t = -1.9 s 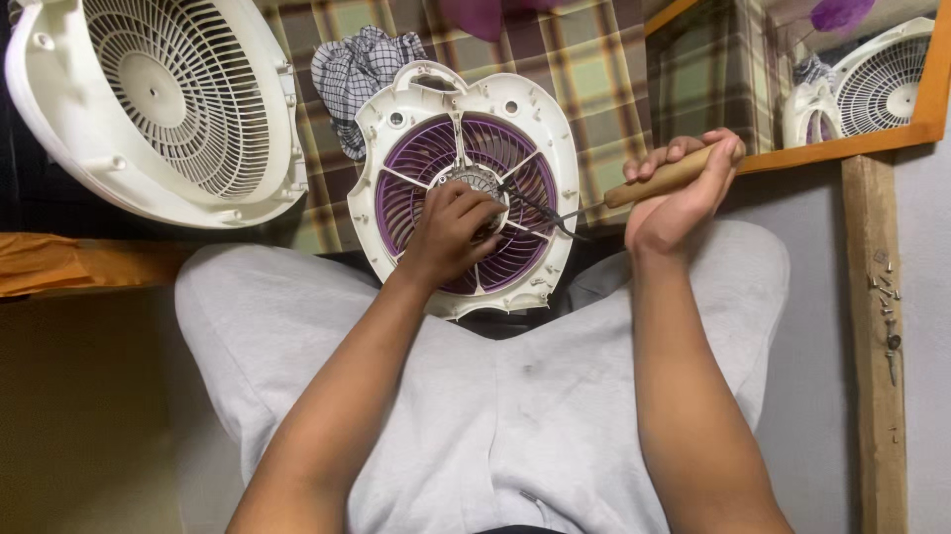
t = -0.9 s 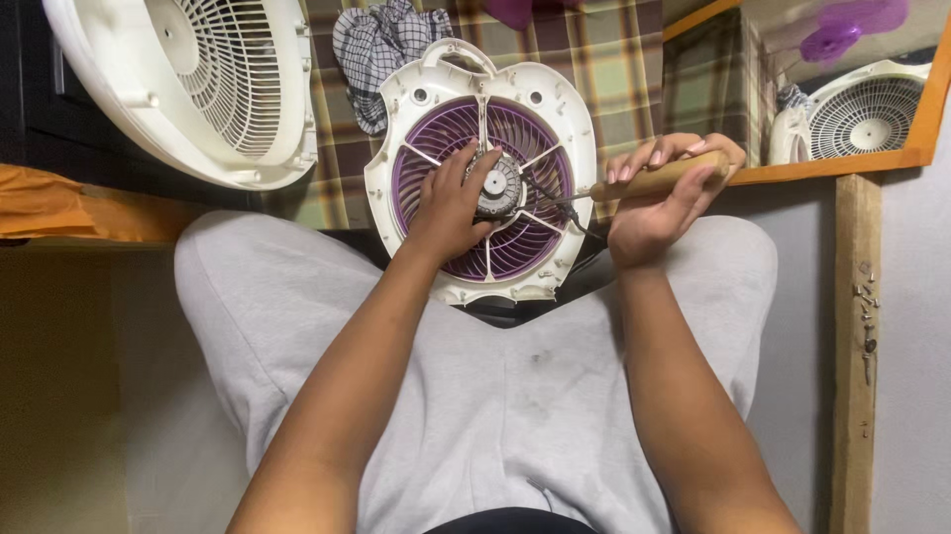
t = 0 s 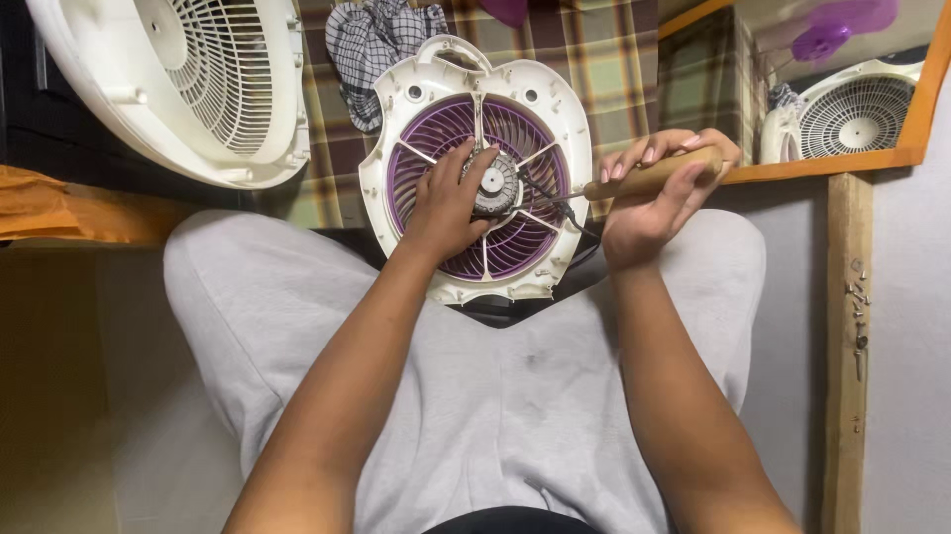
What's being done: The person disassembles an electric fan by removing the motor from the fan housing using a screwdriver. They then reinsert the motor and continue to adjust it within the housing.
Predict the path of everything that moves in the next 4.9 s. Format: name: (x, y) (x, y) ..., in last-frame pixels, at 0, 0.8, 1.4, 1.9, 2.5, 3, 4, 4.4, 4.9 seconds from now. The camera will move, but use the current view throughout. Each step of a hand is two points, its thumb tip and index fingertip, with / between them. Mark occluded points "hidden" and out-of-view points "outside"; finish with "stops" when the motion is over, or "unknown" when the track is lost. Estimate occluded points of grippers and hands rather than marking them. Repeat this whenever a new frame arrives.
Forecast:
wooden-handled screwdriver: (620, 185) (612, 185) (567, 181) (570, 181) (565, 221) (559, 215) (564, 205) stops
right hand: (699, 161)/(684, 148) (677, 164)/(672, 142) (559, 194)/(598, 137) (605, 183)/(615, 140) (558, 244)/(610, 211) (559, 234)/(589, 210) (585, 213)/(616, 202) (602, 240)/(612, 181) (581, 201)/(610, 177)

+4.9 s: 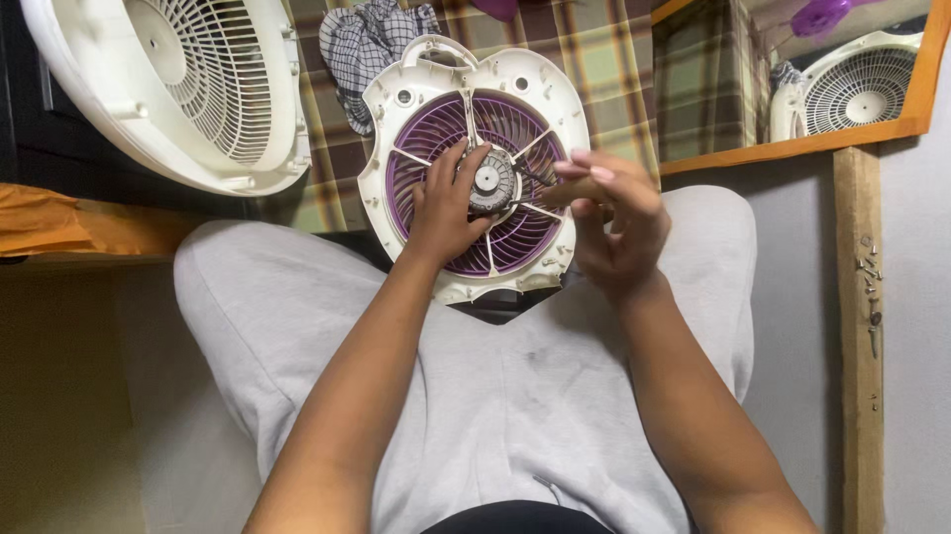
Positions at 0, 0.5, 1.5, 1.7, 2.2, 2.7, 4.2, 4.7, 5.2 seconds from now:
wooden-handled screwdriver: (560, 194) (561, 197) (570, 188) (564, 196) (565, 190) (571, 186) (640, 182) (666, 174) (645, 183)
left hand: (493, 227)/(487, 149) (492, 225)/(486, 147) (491, 229)/(486, 150) (492, 227)/(485, 148) (494, 228)/(485, 148) (492, 227)/(486, 148) (511, 211)/(483, 149) (525, 193)/(495, 123) (807, 355)/(837, 347)
right hand: (572, 193)/(598, 166) (563, 211)/(604, 160) (616, 199)/(621, 147) (562, 207)/(608, 169) (605, 193)/(611, 153) (611, 195)/(624, 147) (650, 167)/(708, 152) (714, 152)/(768, 143) (698, 165)/(734, 156)

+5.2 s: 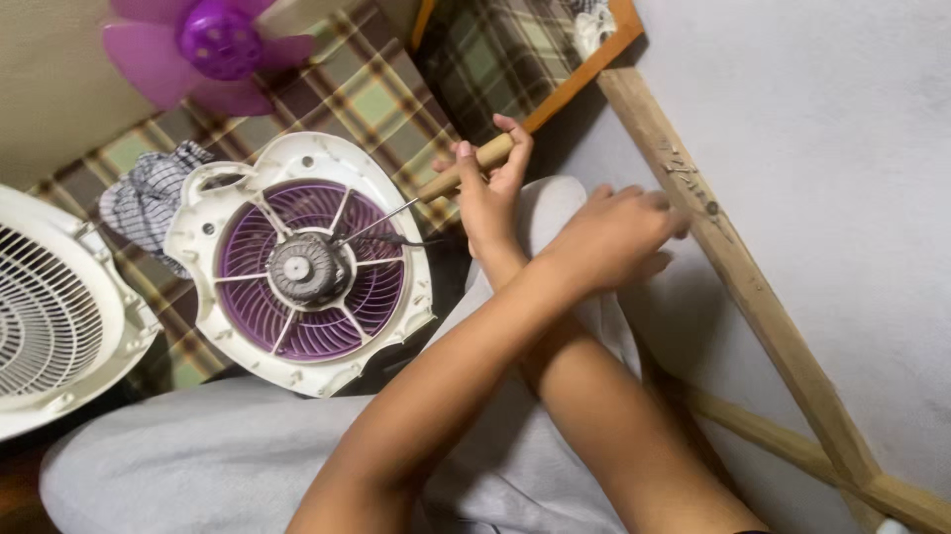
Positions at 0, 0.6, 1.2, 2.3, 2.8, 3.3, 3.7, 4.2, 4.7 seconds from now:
wooden-handled screwdriver: (434, 188) (483, 183) (555, 209) (504, 254) (355, 276) (356, 258) (377, 255) (372, 175) (403, 160)
small metal screw: hidden hidden hidden (729, 204) (375, 284) (342, 287) (336, 285) hidden hidden
left hand: (653, 259)/(675, 236) (707, 229)/(713, 224) (713, 266)/(723, 240) (490, 267)/(485, 241) (349, 312)/(348, 290) (337, 308)/(314, 279) (326, 305)/(319, 271) (270, 272)/(260, 260) (289, 265)/(280, 258)
right hand: (464, 148)/(494, 120) (531, 149)/(557, 131) (670, 221)/(688, 210) (730, 211)/(734, 204) (380, 289)/(375, 279) (369, 284)/(369, 276) (357, 279)/(352, 268) (358, 124)/(396, 59) (408, 97)/(442, 67)

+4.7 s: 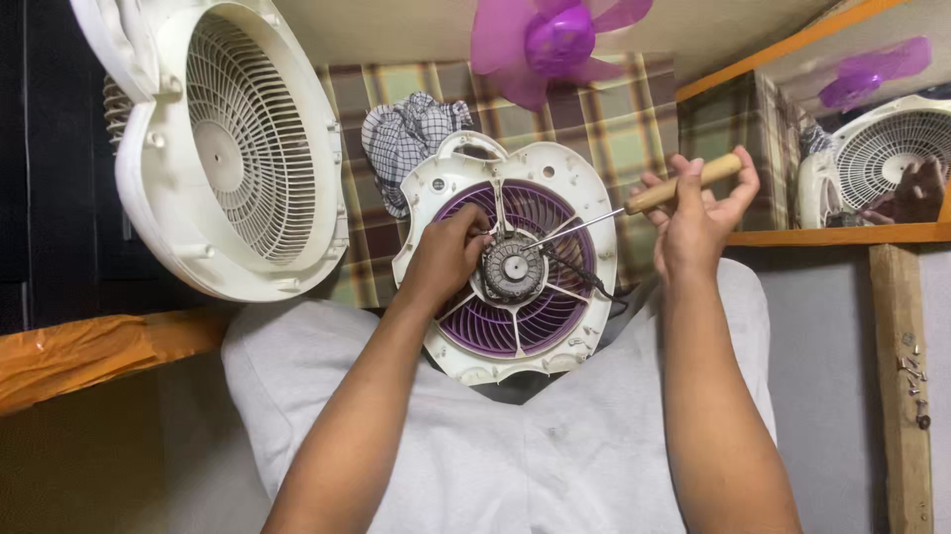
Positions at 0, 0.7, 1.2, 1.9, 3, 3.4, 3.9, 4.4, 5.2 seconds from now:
wooden-handled screwdriver: (637, 205) (621, 202) (589, 211) (555, 235) (507, 240) (514, 237) (512, 231) (500, 216) (487, 209)
left hand: (489, 238)/(483, 226) (482, 258)/(489, 225) (482, 254)/(491, 225) (490, 250)/(494, 232) (481, 247)/(492, 228) (479, 246)/(492, 235) (480, 248)/(495, 234) (508, 235)/(503, 203) (512, 228)/(499, 198)
right hand: (696, 164)/(736, 153) (673, 170)/(739, 146) (617, 196)/(695, 168) (544, 254)/(607, 220) (515, 241)/(545, 214) (521, 241)/(556, 208) (530, 232)/(546, 206) (516, 224)/(502, 196) (461, 217)/(472, 173)

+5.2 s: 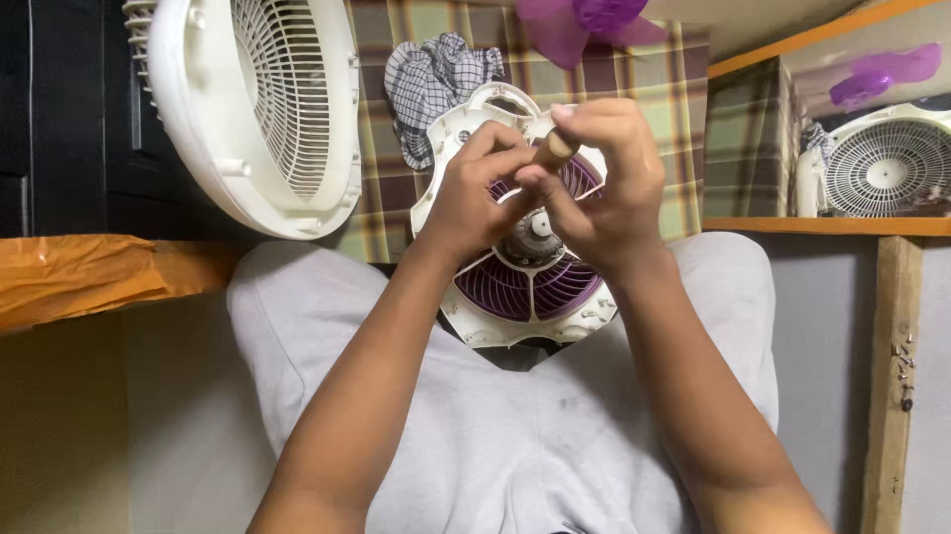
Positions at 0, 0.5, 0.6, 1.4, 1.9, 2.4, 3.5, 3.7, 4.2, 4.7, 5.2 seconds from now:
wooden-handled screwdriver: (545, 159) (542, 157) (543, 153) (464, 104) (466, 102) (465, 103) (478, 104) (481, 104) (473, 108) stops
round metal fan motor: (536, 230) (536, 230) (536, 230) (527, 232) (537, 234) (579, 226) (569, 225) (542, 220) (551, 220) (538, 228) (537, 227)
left hand: (555, 187)/(550, 152) (552, 184)/(549, 140) (546, 185)/(549, 135) (490, 122)/(475, 81) (490, 122)/(474, 96) (485, 118)/(471, 93) (495, 121)/(481, 94) (495, 127)/(482, 96) stops
right hand: (524, 161)/(557, 110) (530, 158)/(569, 111) (553, 140)/(567, 105) (528, 279)/(517, 190) (543, 271)/(518, 214) (585, 270)/(574, 196) (577, 265)/(560, 196) (552, 260)/(528, 201) (561, 257)/(534, 199) (545, 263)/(519, 207) (547, 265)/(524, 201)

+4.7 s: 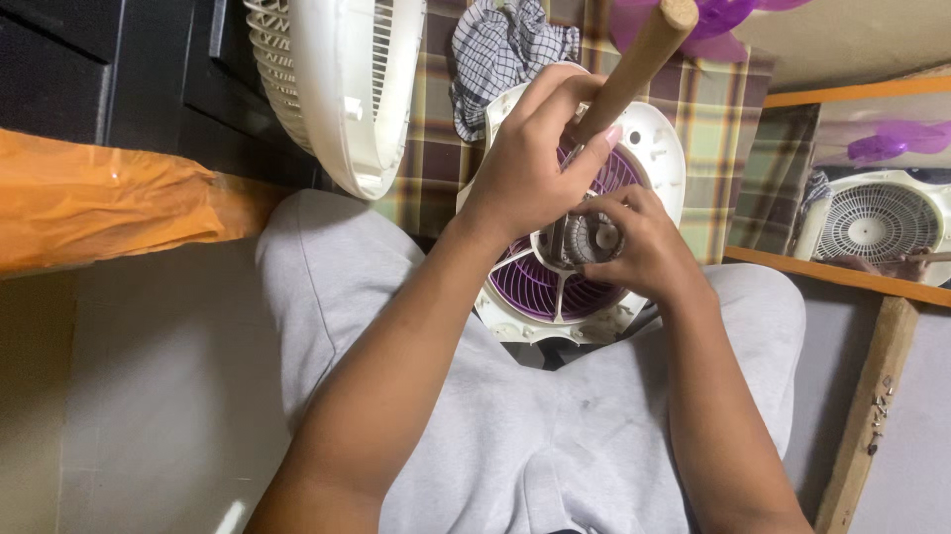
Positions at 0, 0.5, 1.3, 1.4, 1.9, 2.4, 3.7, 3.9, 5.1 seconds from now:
wooden-handled screwdriver: (605, 110) (603, 111) (613, 113) (610, 116) (605, 137) (571, 151) (550, 149) (550, 149) (567, 165)
round metal fan motor: (590, 237) (586, 236) (584, 236) (580, 239) (579, 241) (582, 232) (582, 236) (583, 237) (570, 246)
left hand: (615, 134)/(610, 89) (614, 134)/(613, 89) (617, 138)/(616, 95) (617, 138)/(616, 95) (612, 164)/(599, 123) (573, 176)/(560, 146) (536, 194)/(528, 159) (534, 201)/(525, 163) (563, 196)/(558, 164)
right hand: (589, 275)/(579, 212) (587, 276)/(582, 207) (582, 272)/(577, 205) (583, 275)/(575, 206) (580, 277)/(577, 207) (554, 261)/(610, 195) (554, 265)/(607, 208) (554, 265)/(609, 207) (610, 214)/(598, 189)

